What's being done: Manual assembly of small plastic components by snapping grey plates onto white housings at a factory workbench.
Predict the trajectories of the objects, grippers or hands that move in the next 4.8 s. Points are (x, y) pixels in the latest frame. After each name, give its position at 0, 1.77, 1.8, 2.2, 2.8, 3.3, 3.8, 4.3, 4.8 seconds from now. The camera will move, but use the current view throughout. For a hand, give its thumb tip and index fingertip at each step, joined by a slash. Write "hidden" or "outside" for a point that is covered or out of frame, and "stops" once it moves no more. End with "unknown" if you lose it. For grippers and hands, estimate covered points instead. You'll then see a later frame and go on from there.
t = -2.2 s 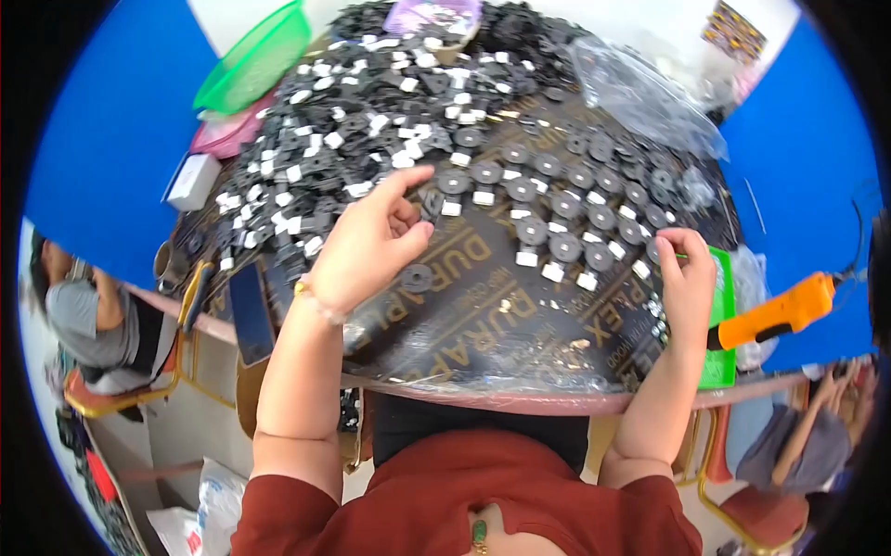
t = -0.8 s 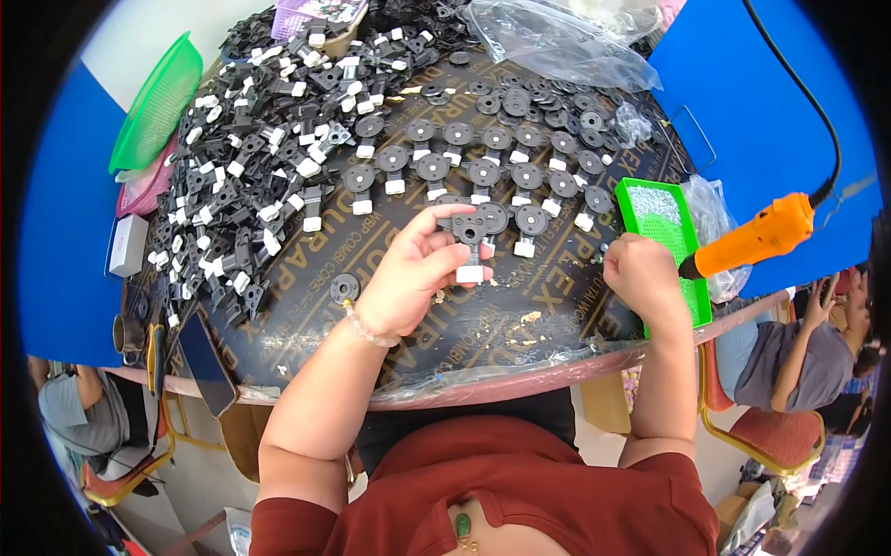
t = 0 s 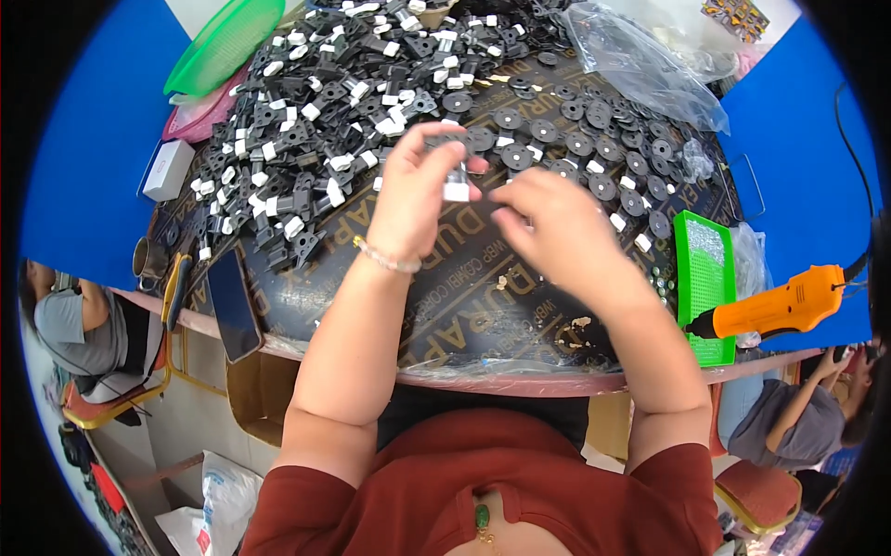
black bracket with white tip: (452, 164) (526, 217) (525, 218) (529, 219) (532, 222) (535, 207) (481, 206) stops
dark grey round plate: hidden (538, 199) (537, 200) (541, 204) (539, 205) (544, 185) (485, 185) stops
black bracket with white tip: (386, 167) (386, 167) (386, 167) (386, 167) (386, 167) (386, 167) (418, 161) (460, 155) (529, 213)
left hand: (458, 143)/(462, 131) (513, 198)/(532, 186) (513, 199)/(531, 186) (517, 200)/(536, 185) (518, 201)/(538, 187) (468, 163)/(460, 128) (383, 169)/(381, 116) (453, 165)/(463, 122) (520, 221)/(530, 181)
right hand: (501, 220)/(504, 204) (539, 226)/(539, 189) (537, 226)/(540, 188) (528, 218)/(550, 183) (523, 224)/(547, 185) (534, 210)/(544, 164) (478, 204)/(484, 168) (664, 270)/(663, 265) (661, 278)/(662, 280)

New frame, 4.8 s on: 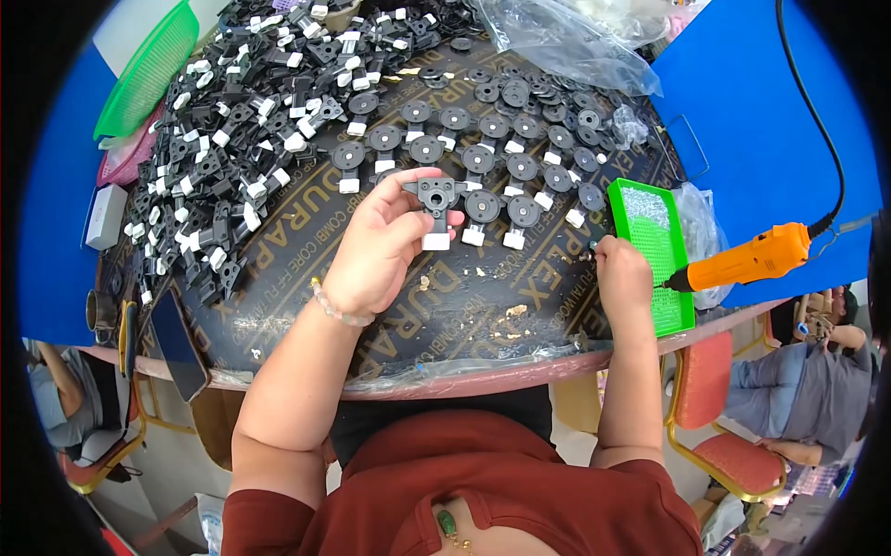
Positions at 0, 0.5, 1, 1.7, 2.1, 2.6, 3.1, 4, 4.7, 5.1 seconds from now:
black bracket with white tip: (437, 207) (464, 234) (467, 242) (436, 226) (443, 220) (446, 215) (442, 213) (413, 95) (405, 99) (399, 101)
dark grey round plate: hidden hidden hidden hidden (588, 120) (451, 190) (441, 190) (418, 82) (409, 85) (403, 86)
black bracket with white tip: hidden hidden hidden hidden hidden hidden hidden hidden (324, 105) (430, 188)
small metal bearing: hidden hidden (468, 229) (452, 216) (443, 208) hidden hidden hidden hidden hidden
left hand: (430, 218)/(438, 173) (458, 239)/(471, 198) (463, 236)/(477, 210) (437, 211)/(451, 193) (429, 199)/(448, 187) (422, 191)/(439, 175) (411, 184)/(440, 171) (399, 172)/(416, 157) (347, 169)/(385, 166) (413, 182)/(425, 167)
right hand: (603, 251)/(604, 253) (592, 234)/(595, 221) (535, 215)/(528, 199) (589, 130)/(603, 124) (587, 127)/(600, 114) (435, 212)/(454, 170) (429, 221)/(440, 168) (411, 90)/(420, 70) (317, 117)/(313, 101) (550, 201)/(548, 183)

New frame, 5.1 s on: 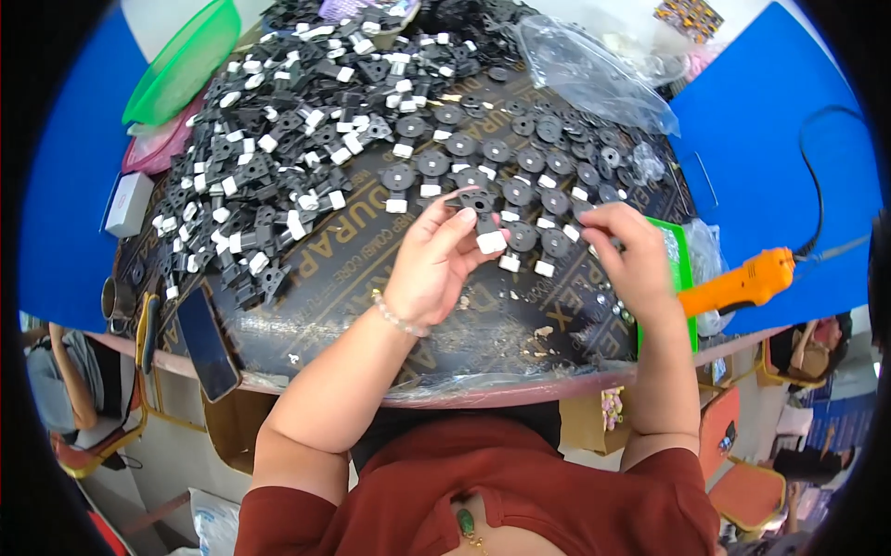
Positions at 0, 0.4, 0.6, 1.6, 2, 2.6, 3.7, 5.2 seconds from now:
black bracket with white tip: (482, 217) (485, 221) (493, 236) (517, 275) (500, 268) (479, 250) (483, 237) (488, 247)
dark grey round plate: hidden hidden hidden hidden hidden (608, 155) (500, 332) (500, 332)
small metal bearing: hidden hidden hidden hidden (505, 256) hidden (485, 225) (491, 234)
left hand: (469, 210)/(477, 197) (472, 214)/(478, 201) (484, 227)/(490, 210) (514, 272)/(524, 247) (501, 248)/(513, 238) (487, 239)/(494, 223) (465, 210)/(490, 204) (472, 218)/(501, 215)
right hand: (584, 236)/(584, 220) (607, 295)/(608, 294) (602, 299)/(603, 298) (560, 273)/(562, 264) (595, 219)/(594, 209) (601, 175)/(607, 166) (524, 306)/(528, 301) (571, 310)/(576, 306)

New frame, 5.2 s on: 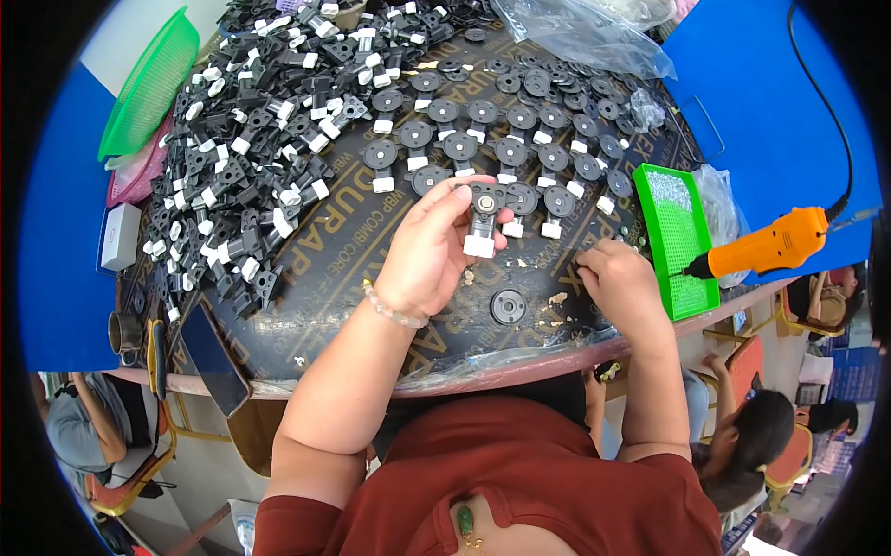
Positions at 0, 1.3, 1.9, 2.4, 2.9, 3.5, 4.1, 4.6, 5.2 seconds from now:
black bracket with white tip: (483, 217) (499, 240) (498, 238) (605, 211) (585, 224) stops
dark grey round plate: (508, 306) (513, 217) (508, 216) (617, 192) (591, 206) stops
black bracket with white tip: hidden hidden hidden hidden hidden hidden (431, 178) (458, 198) (454, 196)
left hand: (461, 188)/(493, 180) (484, 203)/(505, 192) (480, 199)/(507, 189) (457, 184)/(484, 170) (447, 182)/(473, 169) (465, 229)/(462, 181) (442, 182)/(398, 135) (457, 184)/(456, 168) (449, 181)/(451, 166)
right hand: (583, 273)/(588, 268) (518, 244)/(513, 191) (518, 244)/(501, 191) (613, 217)/(617, 172) (593, 223)/(592, 185) (339, 204)/(322, 174) (447, 204)/(452, 184) (644, 281)/(659, 277) (609, 276)/(616, 259)

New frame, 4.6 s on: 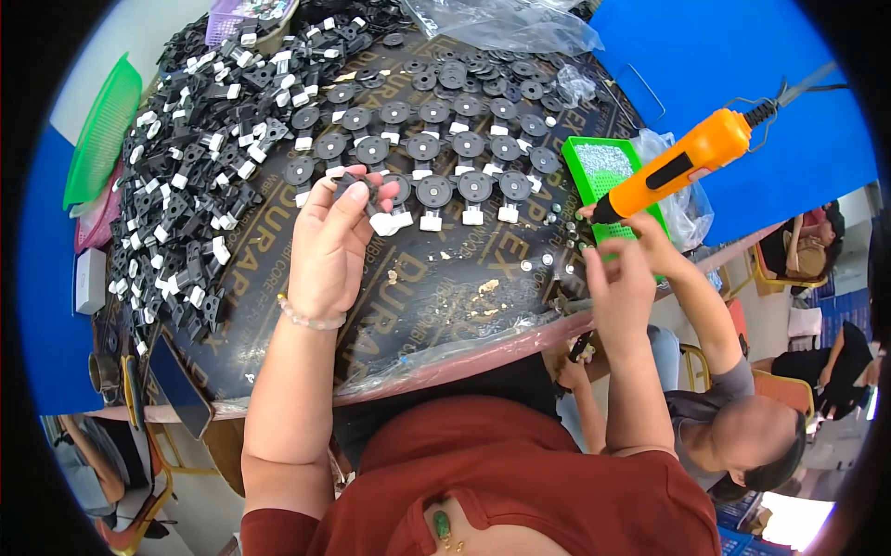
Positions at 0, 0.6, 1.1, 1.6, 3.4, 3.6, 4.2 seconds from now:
black bracket with white tip: (366, 199) (364, 198) (411, 211) (401, 217) (340, 179) (341, 181) (386, 206)
dark grey round plate: hidden hidden hidden hidden (411, 284) (410, 280) (381, 180)
small metal bearing: hidden hidden (443, 215) hidden (336, 169) (335, 170) hidden
left hand: (360, 186)/(363, 171) (354, 184)/(359, 170) (395, 200)/(410, 180) (383, 195)/(404, 177) (314, 176)/(324, 159) (313, 176)/(323, 161) (365, 182)/(385, 167)
right hand: (584, 256)/(600, 250) (547, 256)/(552, 238) (459, 219)/(454, 213) (400, 189)/(388, 174) (436, 288)/(402, 283) (422, 297)/(416, 267) (407, 201)/(379, 151)

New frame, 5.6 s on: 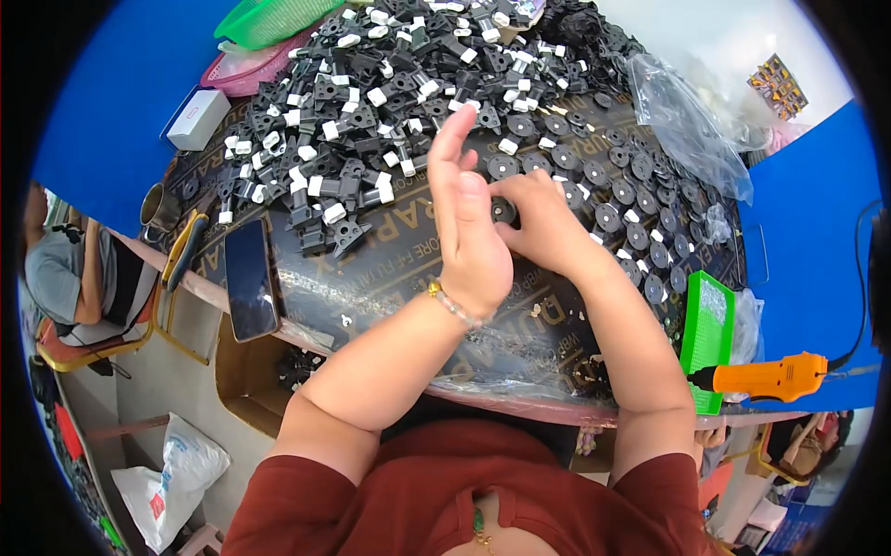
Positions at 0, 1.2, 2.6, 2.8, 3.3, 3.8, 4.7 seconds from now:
black bracket with white tip: hidden (585, 218) (570, 256) (568, 254) (553, 244) (555, 230) (569, 253)
dark grey round plate: hidden hidden hidden hidden hidden (688, 185) (590, 233)
small metal bearing: hidden hidden hidden (574, 242) (566, 231) (557, 220) hidden
left hand: (464, 171)/(461, 110) (566, 212)/(568, 196) (573, 263)/(573, 230) (572, 237)/(570, 224) (563, 228)/(559, 216) (542, 203)/(558, 200) (561, 220)/(576, 215)
right hand: (502, 231)/(491, 194) (668, 261)/(672, 243) (593, 261)/(593, 250) (682, 205)/(678, 193) (673, 201)/(682, 204) (680, 194)/(691, 185) (590, 257)/(600, 225)

